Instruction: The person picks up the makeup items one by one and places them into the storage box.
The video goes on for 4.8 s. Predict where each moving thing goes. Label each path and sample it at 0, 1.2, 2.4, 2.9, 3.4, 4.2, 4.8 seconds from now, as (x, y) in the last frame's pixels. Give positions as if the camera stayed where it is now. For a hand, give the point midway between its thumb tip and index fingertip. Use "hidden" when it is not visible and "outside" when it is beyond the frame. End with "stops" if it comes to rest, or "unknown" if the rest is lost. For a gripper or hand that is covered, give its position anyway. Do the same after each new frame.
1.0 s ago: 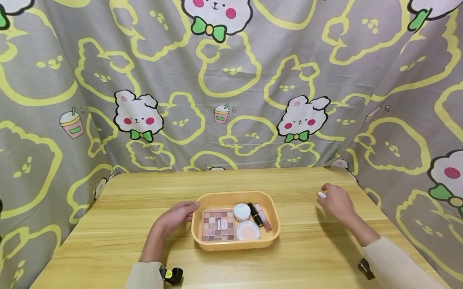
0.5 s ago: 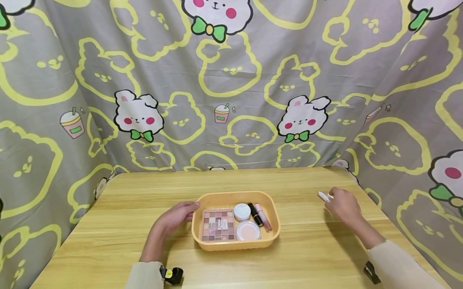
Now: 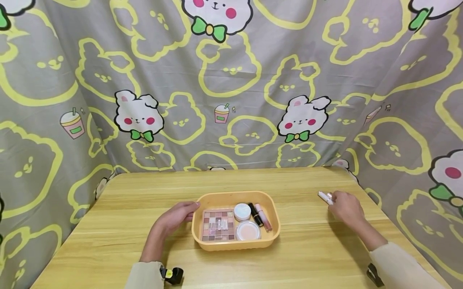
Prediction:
white makeup tube: (326, 199) (325, 200) (324, 201) (324, 201) (324, 201) (321, 201) (312, 199)
right hand: (336, 206) (336, 208) (333, 208) (333, 209) (333, 209) (329, 208) (317, 205)

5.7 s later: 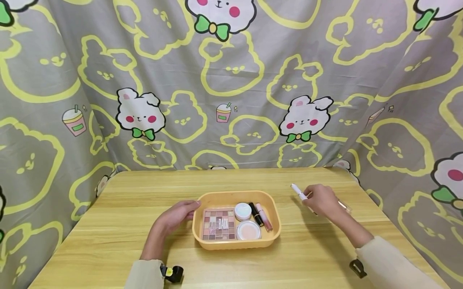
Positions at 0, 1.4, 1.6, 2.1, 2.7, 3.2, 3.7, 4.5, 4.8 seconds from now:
white makeup tube: (303, 197) (284, 191) (281, 191) (271, 192) (258, 196) (246, 203) (239, 212) (235, 214) (233, 215)
right hand: (306, 201) (287, 197) (284, 196) (275, 198) (262, 202) (250, 210) (243, 217) (239, 221) (238, 222)

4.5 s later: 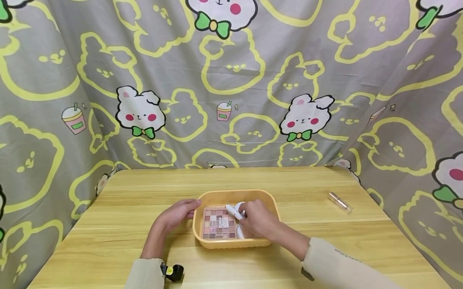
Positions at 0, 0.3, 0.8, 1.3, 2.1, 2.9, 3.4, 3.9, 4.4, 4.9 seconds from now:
right hand: (240, 220) (239, 221) (238, 222) (238, 221) (238, 221) (237, 216) (242, 207) (252, 200) (262, 194) (274, 191)

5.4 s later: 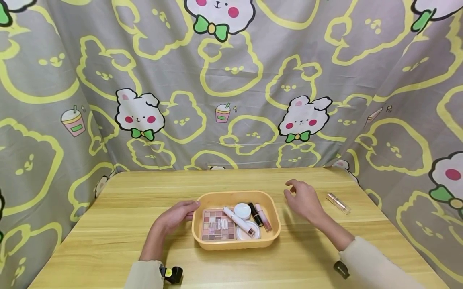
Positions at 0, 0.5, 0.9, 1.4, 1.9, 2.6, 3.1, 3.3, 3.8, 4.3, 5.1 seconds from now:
gold-capped concealer tube: (339, 203) (339, 203) hidden hidden hidden (332, 198) (332, 197) (332, 197) (332, 197) (332, 197) (327, 192)
right hand: (288, 188) (302, 183) (314, 185) (326, 189) (335, 192) (337, 197) (337, 201) (338, 202) (338, 202) (338, 202) (328, 198)

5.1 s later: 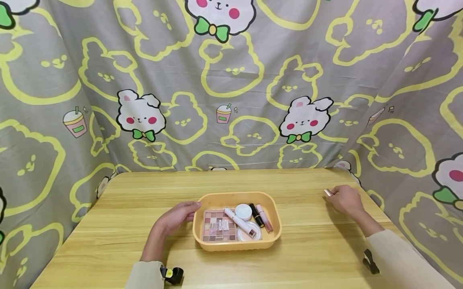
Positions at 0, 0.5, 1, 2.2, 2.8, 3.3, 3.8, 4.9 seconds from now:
gold-capped concealer tube: (328, 193) (322, 190) (313, 188) (287, 185) (274, 186) (260, 189) (246, 200) (234, 212)
right hand: (330, 199) (323, 196) (316, 193) (290, 189) (275, 190) (259, 195) (247, 204) (236, 218)

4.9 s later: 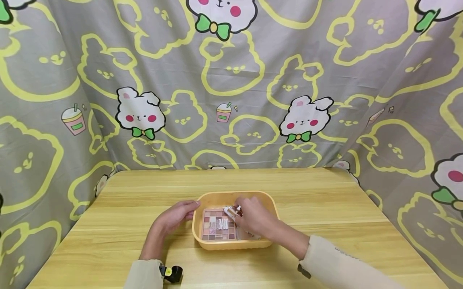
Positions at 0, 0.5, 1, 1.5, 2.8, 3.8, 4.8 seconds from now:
gold-capped concealer tube: (234, 211) (231, 215) (231, 218) (230, 220) (229, 221) (229, 221) (236, 227)
right hand: (235, 217) (233, 221) (234, 225) (235, 226) (233, 226) (233, 227) (246, 199)

